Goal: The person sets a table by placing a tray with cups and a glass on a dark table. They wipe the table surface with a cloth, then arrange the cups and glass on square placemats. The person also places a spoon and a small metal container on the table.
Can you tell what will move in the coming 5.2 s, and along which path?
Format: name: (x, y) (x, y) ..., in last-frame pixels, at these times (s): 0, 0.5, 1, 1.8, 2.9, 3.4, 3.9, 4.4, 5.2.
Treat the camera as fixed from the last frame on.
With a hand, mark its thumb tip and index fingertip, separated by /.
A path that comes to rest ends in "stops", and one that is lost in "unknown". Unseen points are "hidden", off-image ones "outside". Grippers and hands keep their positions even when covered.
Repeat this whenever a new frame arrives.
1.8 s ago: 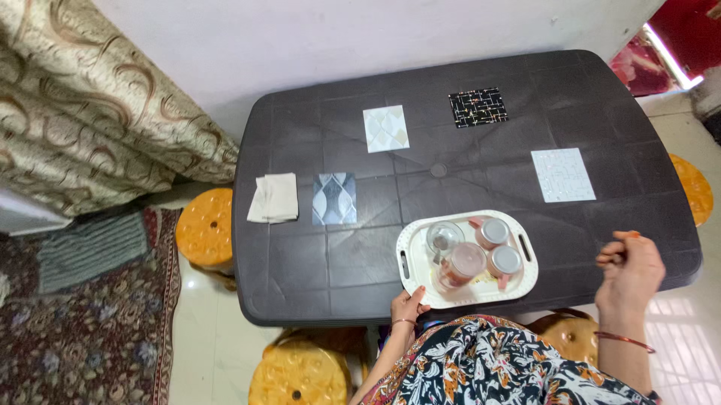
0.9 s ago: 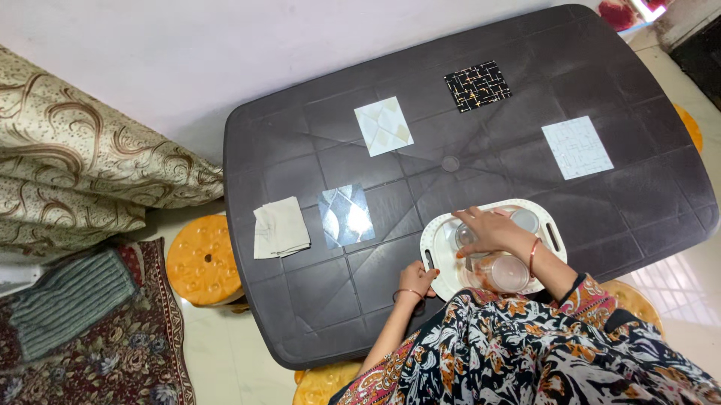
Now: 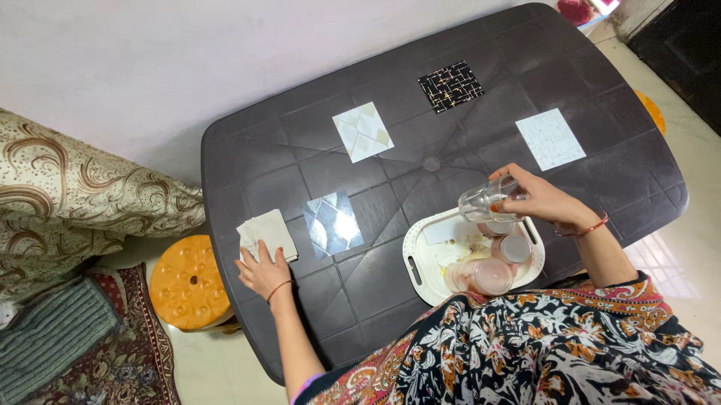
clear glass mug: (488, 202) (454, 224) (454, 231) (455, 225) (458, 216) (455, 225) (452, 233) (449, 232) (455, 211)
folded beige cloth: (267, 237) (271, 243) (262, 270) stops
blue-grey patterned square coaster: (332, 224) (332, 224) (332, 224) (332, 224) (335, 224) (404, 171) (423, 163) (431, 163) (431, 163)
white and gold diamond-patterned coaster: (363, 132) (363, 132) (363, 132) (383, 135) (360, 129) (360, 129) (360, 129) (361, 123) (334, 175)
left hand: (279, 251)/(260, 242) (272, 258)/(267, 257) (305, 218)/(294, 210) (408, 174)/(388, 149) (349, 248)/(318, 234) (419, 194)/(397, 174) (431, 187)/(417, 169) (391, 148)/(373, 129) (349, 231)/(329, 214)
right hand: (502, 207)/(492, 182) (462, 237)/(458, 205) (478, 241)/(464, 213) (483, 236)/(470, 211) (483, 224)/(466, 191) (482, 234)/(463, 201) (479, 236)/(455, 213) (470, 233)/(451, 213) (477, 209)/(464, 193)

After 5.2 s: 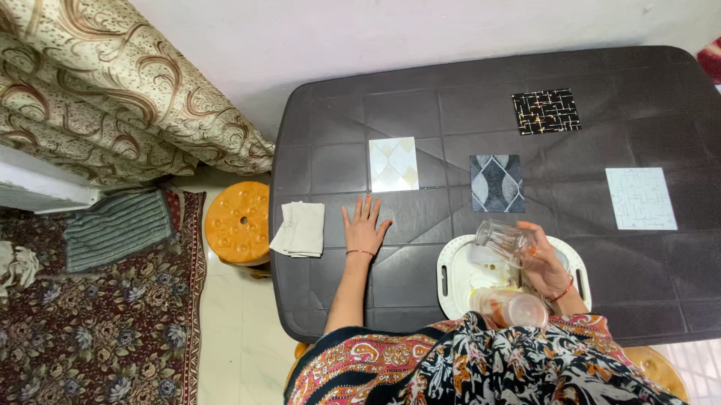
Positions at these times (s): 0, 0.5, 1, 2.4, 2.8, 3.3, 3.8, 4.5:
clear glass mug: (502, 241) (484, 254) (489, 254) (493, 260) (481, 236) (497, 240) (577, 261) (615, 282)
folded beige cloth: (300, 230) (300, 230) (300, 230) (300, 230) (300, 230) (300, 230) (291, 228) (484, 209)
white and gold diamond-patterned coaster: (393, 164) (385, 161) (379, 160) (388, 165) stops
left hand: (389, 222)/(376, 200) (414, 182)/(375, 167) (406, 177)/(366, 172) (474, 286)/(482, 251) (492, 255)/(474, 213) (459, 219)/(473, 226) (317, 230)/(295, 217) (463, 260)/(480, 214)
right hand: (527, 247)/(520, 225) (501, 260)/(497, 236) (507, 261)/(503, 236) (505, 245)/(498, 234) (538, 257)/(525, 248) (524, 259)/(515, 255) (625, 278)/(608, 278) (666, 308)/(640, 301)

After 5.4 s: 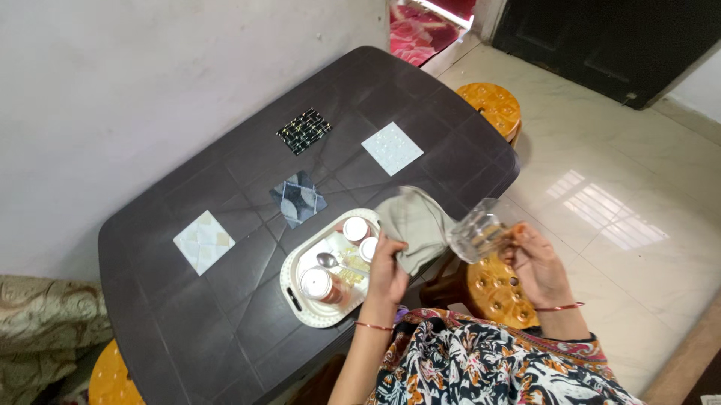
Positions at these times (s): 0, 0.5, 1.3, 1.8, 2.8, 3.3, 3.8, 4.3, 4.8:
clear glass mug: (481, 232) (502, 232) (528, 263) (534, 250) (505, 242) (539, 244) (518, 245) (457, 276) (455, 267)
folded beige cloth: (413, 227) (442, 230) (531, 271) (544, 247) (516, 227) (498, 274) (435, 255) (445, 237) (425, 230)
left hand: (407, 247)/(403, 216) (423, 251)/(422, 221) (548, 281)/(544, 227) (534, 282)/(546, 216) (517, 272)/(498, 230) (449, 240)/(476, 243) (423, 242)/(426, 235) (422, 239)/(438, 237) (420, 244)/(429, 244)
right hand: (522, 233)/(514, 235) (541, 233)/(533, 232) (552, 278)/(540, 279) (542, 254)/(534, 250) (514, 255)/(512, 253) (584, 253)/(572, 242) (558, 240)/(545, 235) (479, 249)/(467, 249) (459, 266)/(447, 242)

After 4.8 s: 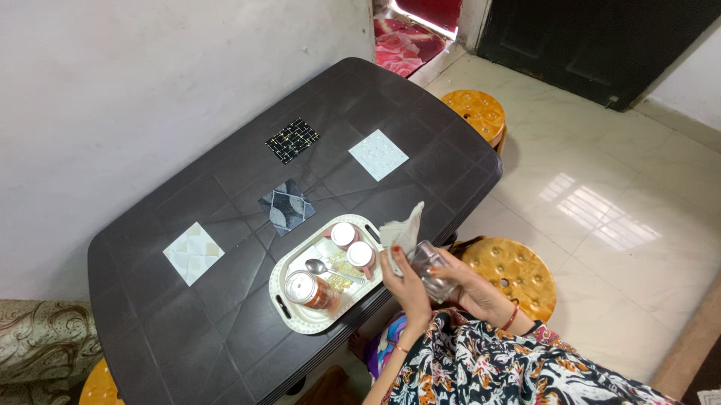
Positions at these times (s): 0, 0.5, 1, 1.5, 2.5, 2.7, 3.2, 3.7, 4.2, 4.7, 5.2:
clear glass mug: (433, 271) (445, 263) (453, 273) (405, 248) (314, 252) (315, 236) (288, 242) (304, 184) (300, 200) stops
folded beige cloth: (401, 236) (409, 282) (444, 266) (398, 263) (288, 245) (291, 231) (286, 274) (244, 305) (249, 362) (257, 336) (272, 287)
metal spoon: (326, 269) (326, 269) (326, 269) (326, 269) (326, 269) (326, 269) (326, 269) (326, 269) (326, 269) (326, 269) (342, 268)
left hand: (398, 250)/(407, 251) (423, 287)/(421, 269) (442, 250)/(440, 238) (361, 245)/(373, 221) (278, 217)/(301, 213) (294, 226)/(288, 204) (265, 233)/(293, 230) (205, 313)/(225, 293) (214, 382)/(229, 360) (224, 351)/(239, 329) (241, 289)/(258, 277)
right hand: (436, 271)/(426, 247) (452, 257)/(435, 235) (447, 272)/(433, 239) (408, 250)/(409, 209) (343, 257)/(337, 259) (333, 243)/(325, 246) (315, 254)/(303, 254) (314, 195)/(309, 188) (309, 207)/(304, 205) (314, 225)/(315, 220) (356, 270)/(359, 266)

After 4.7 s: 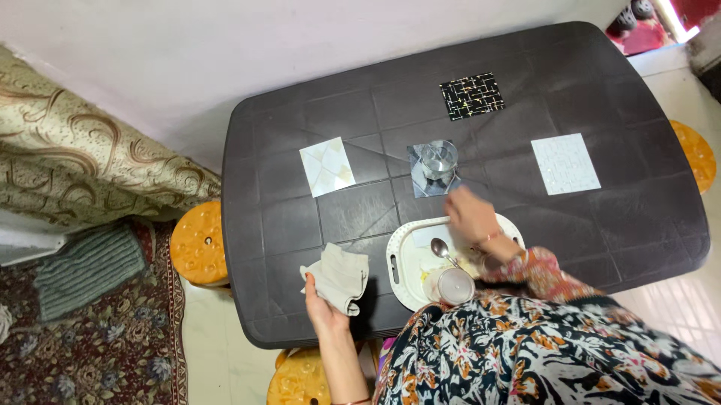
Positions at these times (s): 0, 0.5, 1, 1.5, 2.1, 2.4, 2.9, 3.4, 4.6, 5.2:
folded beige cloth: (338, 278) (373, 242) (413, 240) (417, 255) (406, 258) (410, 259) (345, 262) (339, 276) (353, 252) (365, 251)
metal spoon: (444, 252) (438, 257) (427, 245) (439, 241) (438, 241) (438, 245) (468, 159) (446, 163) (458, 156) (458, 156)
tall orange bottle with clear cap: (451, 287) (451, 287) (451, 287) (451, 287) (451, 287) (451, 287) (451, 287) (451, 287) (443, 291) (452, 268)
left hand: (307, 274)/(324, 260) (346, 228)/(363, 222) (407, 230)/(409, 216) (415, 243)/(440, 232) (412, 246)/(429, 228) (405, 256)/(431, 229) (335, 243)/(327, 229) (326, 260)/(317, 251) (333, 241)/(337, 231) (359, 243)/(357, 229)
right hand: (447, 207)/(450, 202) (447, 264)/(451, 262) (438, 248)/(437, 248) (445, 246)/(441, 236) (451, 248)/(438, 241) (452, 250)/(439, 244) (484, 170)/(475, 163) (452, 155)/(452, 156) (435, 307)/(444, 266) (454, 282)/(476, 250)

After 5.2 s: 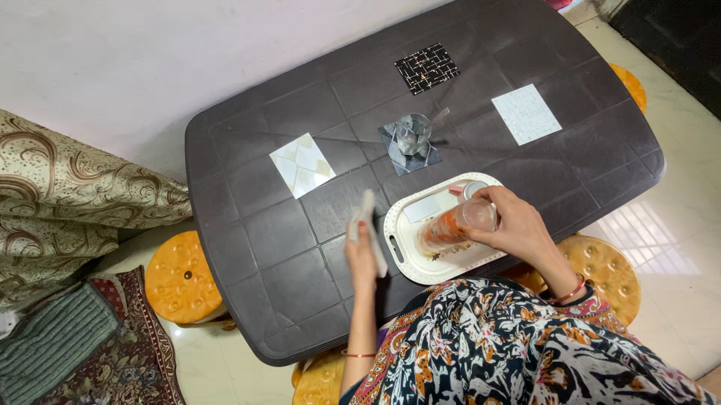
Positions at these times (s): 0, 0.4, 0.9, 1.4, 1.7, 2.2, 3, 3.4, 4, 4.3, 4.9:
folded beige cloth: (368, 231) (418, 233) (389, 223) (356, 238) (359, 237) (270, 227) (573, 184) (545, 196) (542, 230) (570, 204) (592, 190)
tall orange bottle with clear cap: (457, 224) (463, 224) (460, 228) (446, 231) (437, 230) stops
small pink cup with white base: (503, 220) (503, 220) (503, 220) (503, 220) (503, 220) (492, 218) (573, 204) (573, 205) (575, 228) (590, 200) (582, 191)
left hand: (362, 223)/(355, 212) (411, 228)/(409, 214) (375, 226)/(372, 213) (331, 240)/(337, 231) (334, 239)/(343, 230) (231, 266)/(233, 217) (599, 202)/(585, 178) (559, 187)/(545, 180) (538, 189)/(550, 196) (580, 195)/(563, 184) (610, 211)/(596, 188)
right hand: (469, 232)/(480, 197) (476, 217)/(489, 194) (469, 230)/(481, 201) (442, 247)/(451, 209) (444, 251)/(455, 198) (482, 230)/(499, 204) (562, 220)/(542, 182) (565, 228)/(552, 188) (599, 245)/(562, 224) (576, 221)/(561, 184) (573, 214)/(573, 173)

